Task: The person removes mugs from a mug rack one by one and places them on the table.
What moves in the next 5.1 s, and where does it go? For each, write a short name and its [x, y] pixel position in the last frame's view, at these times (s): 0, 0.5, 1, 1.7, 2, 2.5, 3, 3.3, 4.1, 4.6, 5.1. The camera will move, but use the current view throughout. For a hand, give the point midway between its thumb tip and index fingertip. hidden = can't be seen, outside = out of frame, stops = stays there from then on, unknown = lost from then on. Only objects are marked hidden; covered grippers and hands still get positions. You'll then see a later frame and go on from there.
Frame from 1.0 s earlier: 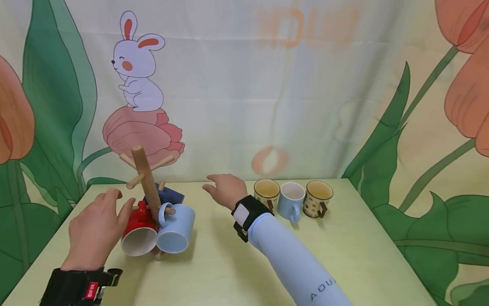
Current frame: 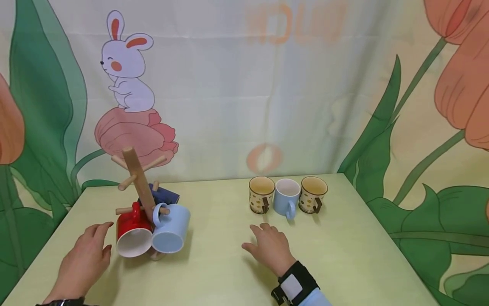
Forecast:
red mug: [134, 233] [134, 233] [136, 234] [136, 234] [137, 235] [137, 235] [125, 237] [115, 237] [110, 235] [139, 232] [177, 225]
left hand: [121, 228] [133, 231] [138, 230] [140, 230] [141, 229] [145, 228] [136, 228] [126, 228] [123, 228] [145, 221] [179, 212]

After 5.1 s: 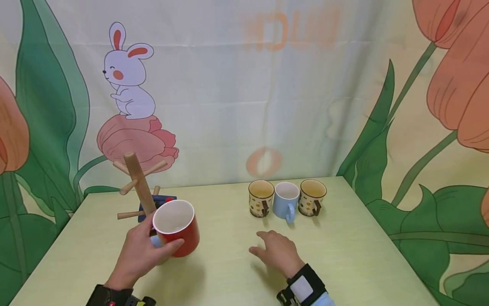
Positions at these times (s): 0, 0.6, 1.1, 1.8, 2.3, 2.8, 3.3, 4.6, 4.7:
red mug: [177, 227] [207, 235] [221, 252] [226, 264] [225, 269] [223, 265] [226, 250] [280, 234] [283, 233]
left hand: [179, 216] [206, 221] [219, 233] [222, 241] [220, 243] [215, 238] [215, 228] [198, 256] [198, 256]
right hand: [247, 231] [247, 221] [238, 215] [225, 233] [229, 241] [234, 244] [240, 240] [282, 234] [285, 233]

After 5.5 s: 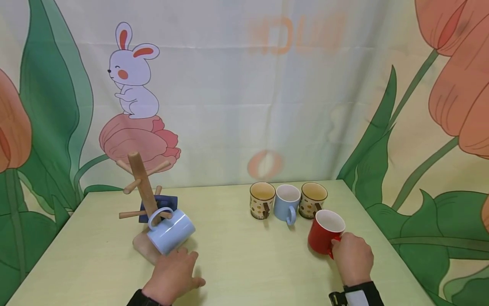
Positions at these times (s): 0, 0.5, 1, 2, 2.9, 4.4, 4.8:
left hand: [199, 259] [201, 261] [201, 262] [196, 260] [154, 244] [143, 212] [144, 212]
right hand: [322, 236] [322, 237] [322, 235] [321, 233] [288, 216] [173, 213] [170, 215]

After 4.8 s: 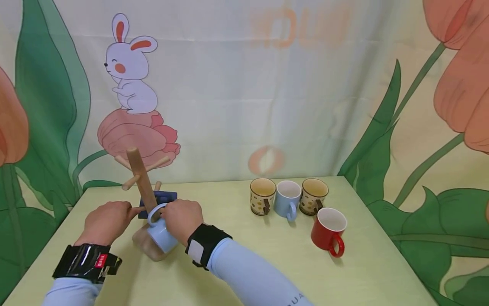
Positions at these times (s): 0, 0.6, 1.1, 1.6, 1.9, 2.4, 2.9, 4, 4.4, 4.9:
dark blue mug: [164, 199] [161, 199] [145, 204] [142, 206] [139, 209] [139, 211] [138, 210] [140, 216] stops
left hand: [143, 208] [143, 209] [144, 212] [146, 215] [151, 216] [157, 218] [158, 219] [153, 186] stops
right hand: [170, 211] [172, 211] [175, 205] [179, 200] [179, 196] [181, 193] [183, 191] [154, 224] stops

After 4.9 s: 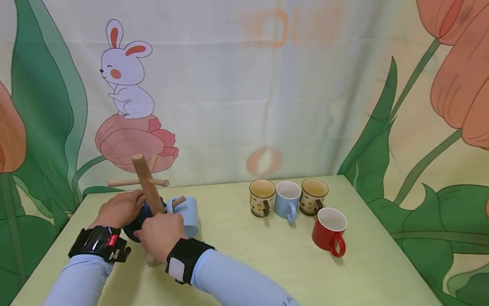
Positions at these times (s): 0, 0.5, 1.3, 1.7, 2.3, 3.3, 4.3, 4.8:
dark blue mug: [138, 224] [138, 226] [145, 229] [149, 230] [152, 231] [156, 231] [159, 233] [161, 232]
left hand: [153, 191] [152, 194] [150, 198] [150, 201] [149, 205] [149, 209] [151, 211] [152, 212]
right hand: [151, 228] [156, 227] [172, 218] [178, 216] [182, 212] [186, 203] [186, 198] [186, 197]

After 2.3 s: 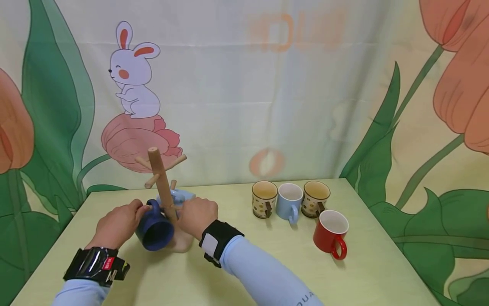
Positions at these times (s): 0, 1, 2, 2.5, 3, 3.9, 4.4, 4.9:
left hand: [153, 203] [152, 207] [155, 210] [156, 210] [156, 211] [146, 207] [141, 212] [155, 224]
right hand: [185, 211] [190, 202] [190, 198] [190, 197] [190, 196] [206, 200] [223, 212] [235, 229]

